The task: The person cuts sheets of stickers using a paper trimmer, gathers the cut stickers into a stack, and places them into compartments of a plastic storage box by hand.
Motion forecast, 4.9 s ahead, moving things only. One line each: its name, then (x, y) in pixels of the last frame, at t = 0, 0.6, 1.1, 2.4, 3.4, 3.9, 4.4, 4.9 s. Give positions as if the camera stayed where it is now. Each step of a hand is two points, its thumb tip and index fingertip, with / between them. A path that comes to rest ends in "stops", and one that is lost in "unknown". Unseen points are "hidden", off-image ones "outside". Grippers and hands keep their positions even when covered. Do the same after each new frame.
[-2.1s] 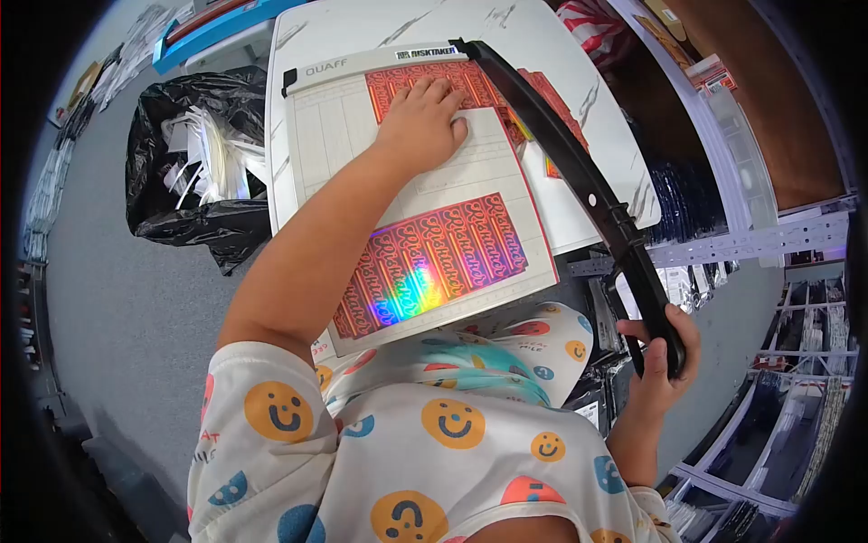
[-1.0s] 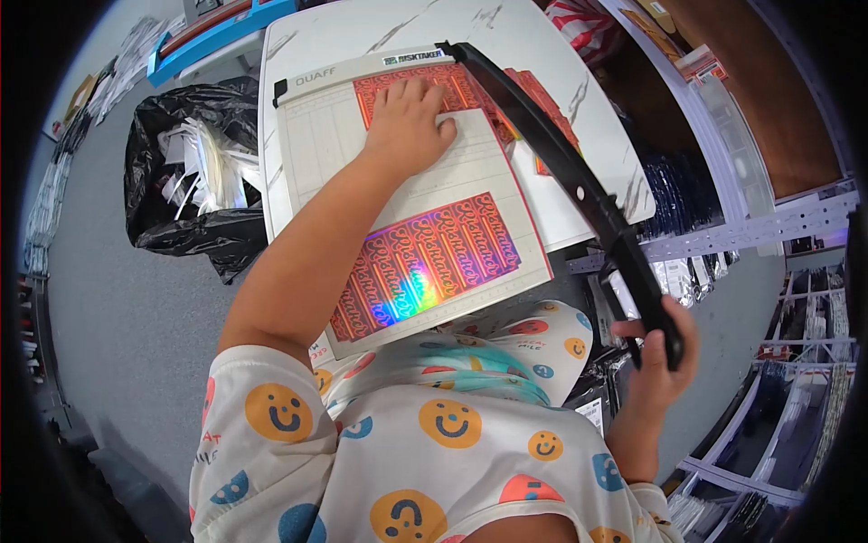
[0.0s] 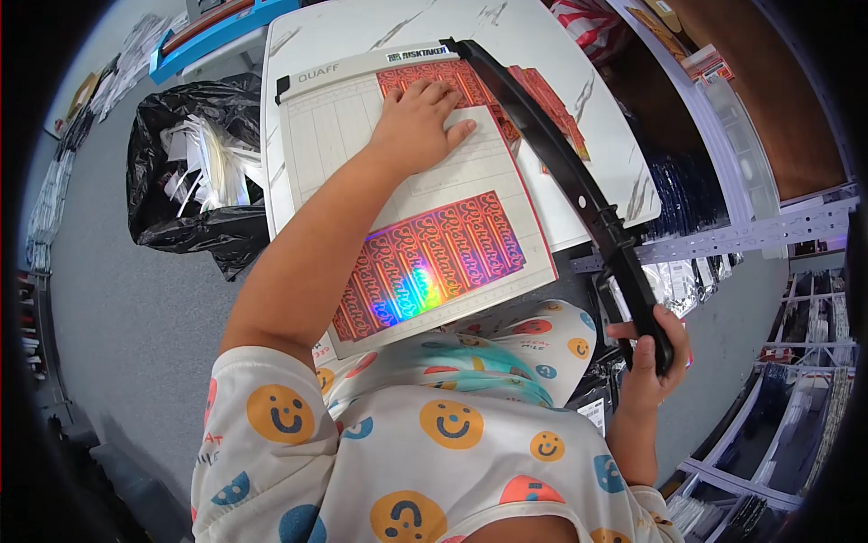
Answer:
black paper trimmer blade arm: (587, 201) (611, 189) (598, 197) (564, 204) (606, 189) (595, 199) (586, 200) (574, 205)
right hand: (639, 345)/(654, 310) (680, 330)/(693, 288) (657, 337)/(672, 301) (614, 358)/(631, 324) (681, 334)/(686, 289) (662, 341)/(670, 299) (647, 347)/(657, 309) (618, 354)/(635, 320)

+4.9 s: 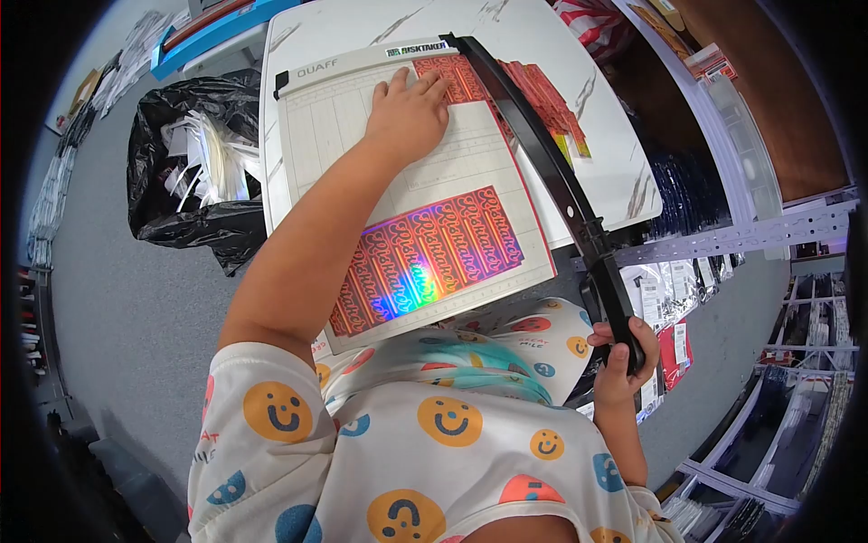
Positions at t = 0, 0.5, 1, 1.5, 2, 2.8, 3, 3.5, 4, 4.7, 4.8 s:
black paper trimmer blade arm: (572, 201) (552, 195) (610, 178) (587, 176) (583, 177) (568, 193) (558, 195) (614, 165) (590, 175) (568, 191) (565, 191)
red holographic sticker sheet: (453, 79) (449, 79) (460, 87) (463, 78) (465, 79) (462, 79) (460, 79) (475, 79) stops
right hand: (616, 354)/(634, 319) (597, 350)/(612, 321) (686, 329)/(690, 282) (674, 334)/(680, 291) (664, 335)/(671, 294) (617, 351)/(632, 315) (597, 350)/(615, 320) (695, 326)/(698, 279) (665, 336)/(676, 292) (620, 347)/(636, 313) (613, 348)/(629, 314)

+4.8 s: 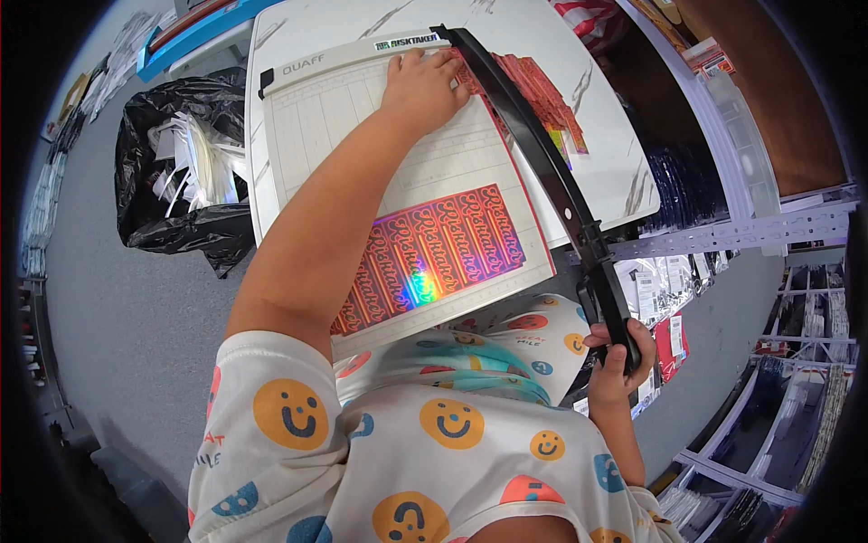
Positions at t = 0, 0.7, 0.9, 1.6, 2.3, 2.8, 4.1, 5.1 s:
black paper trimmer blade arm: (570, 198) (608, 188) (611, 189) (607, 188) (602, 176) stops
red holographic sticker sheet: (462, 73) (479, 85) (505, 110) (530, 132) hidden hidden hidden hidden
left hand: (461, 86)/(455, 55) (483, 98)/(470, 81) (504, 125)/(498, 106) (516, 151)/(516, 122) unknown
right hand: (614, 353)/(630, 319) (680, 344)/(685, 295) (681, 338)/(689, 292) (673, 328)/(679, 289) outside/(715, 516) outside outside unknown

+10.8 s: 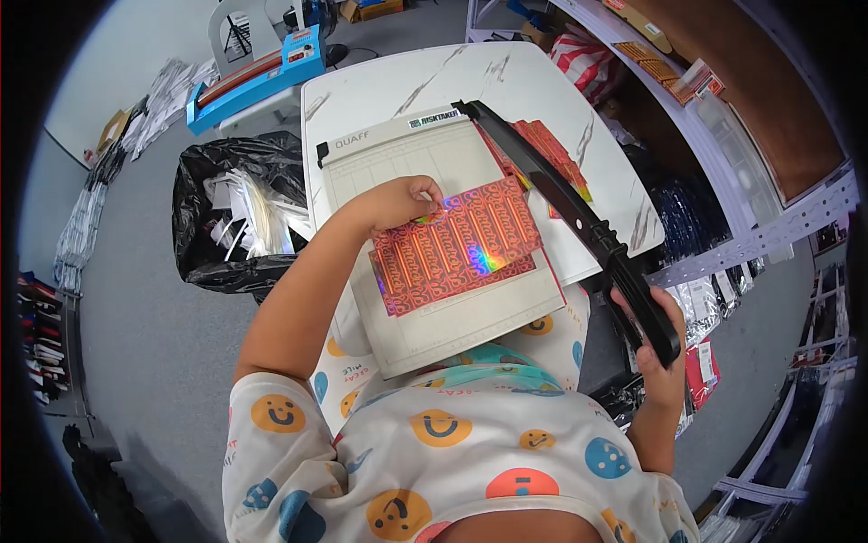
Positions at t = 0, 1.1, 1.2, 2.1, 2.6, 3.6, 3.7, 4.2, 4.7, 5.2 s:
black paper trimmer blade arm: (586, 220) (594, 208) (600, 197) (578, 225) (578, 226) (569, 234) (568, 236) (582, 231) stops
red holographic sticker sheet: (456, 236) (420, 194) (418, 188) (435, 156) (435, 155) (436, 155) (435, 156) (434, 155) (445, 151) (445, 152)
left hand: (434, 207)/(439, 206) (406, 153)/(406, 139) (443, 190)/(442, 174) (458, 174)/(457, 150) (455, 174)/(454, 149) (457, 175)/(454, 149) (457, 175)/(453, 148) (454, 172)/(449, 148) (460, 176)/(456, 152) (460, 178)/(456, 151)
right hand: (643, 354)/(650, 286) (684, 330)/(672, 265) (693, 304)/(680, 250) (634, 339)/(642, 302) (632, 341)/(641, 304) (616, 353)/(624, 320) (612, 355)/(621, 323) (633, 343)/(641, 308) stops

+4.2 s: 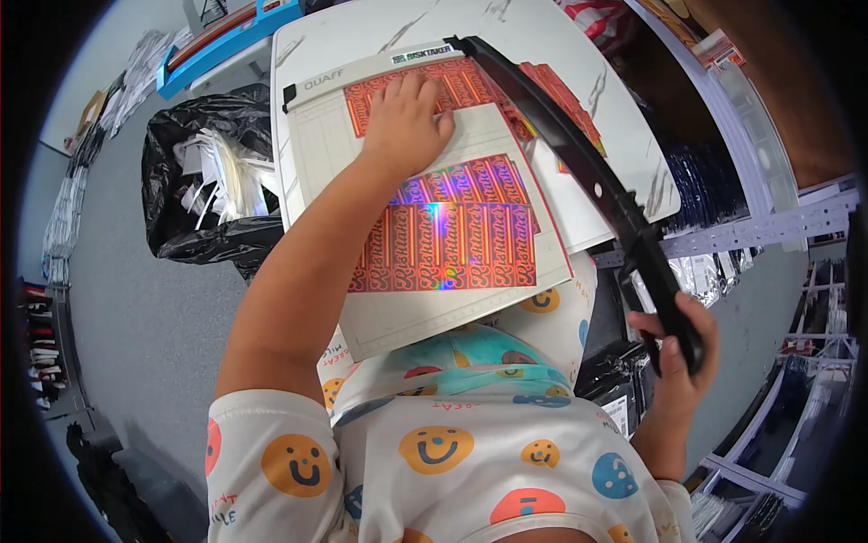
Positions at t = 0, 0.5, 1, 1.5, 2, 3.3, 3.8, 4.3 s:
black paper trimmer blade arm: (608, 193) (605, 191) (602, 189) (594, 191) (608, 180) (619, 178) (602, 185) (564, 189)
red holographic sticker sheet: (422, 94) (435, 89) (435, 91) (429, 87) (440, 86) (456, 83) (448, 83) (440, 84)
right hand: (667, 341)/(677, 297) (668, 338)/(681, 290) (660, 342)/(675, 294) (653, 343)/(668, 301) (684, 334)/(692, 285) (703, 326)/(701, 261) (673, 335)/(674, 283) (616, 342)/(631, 312)

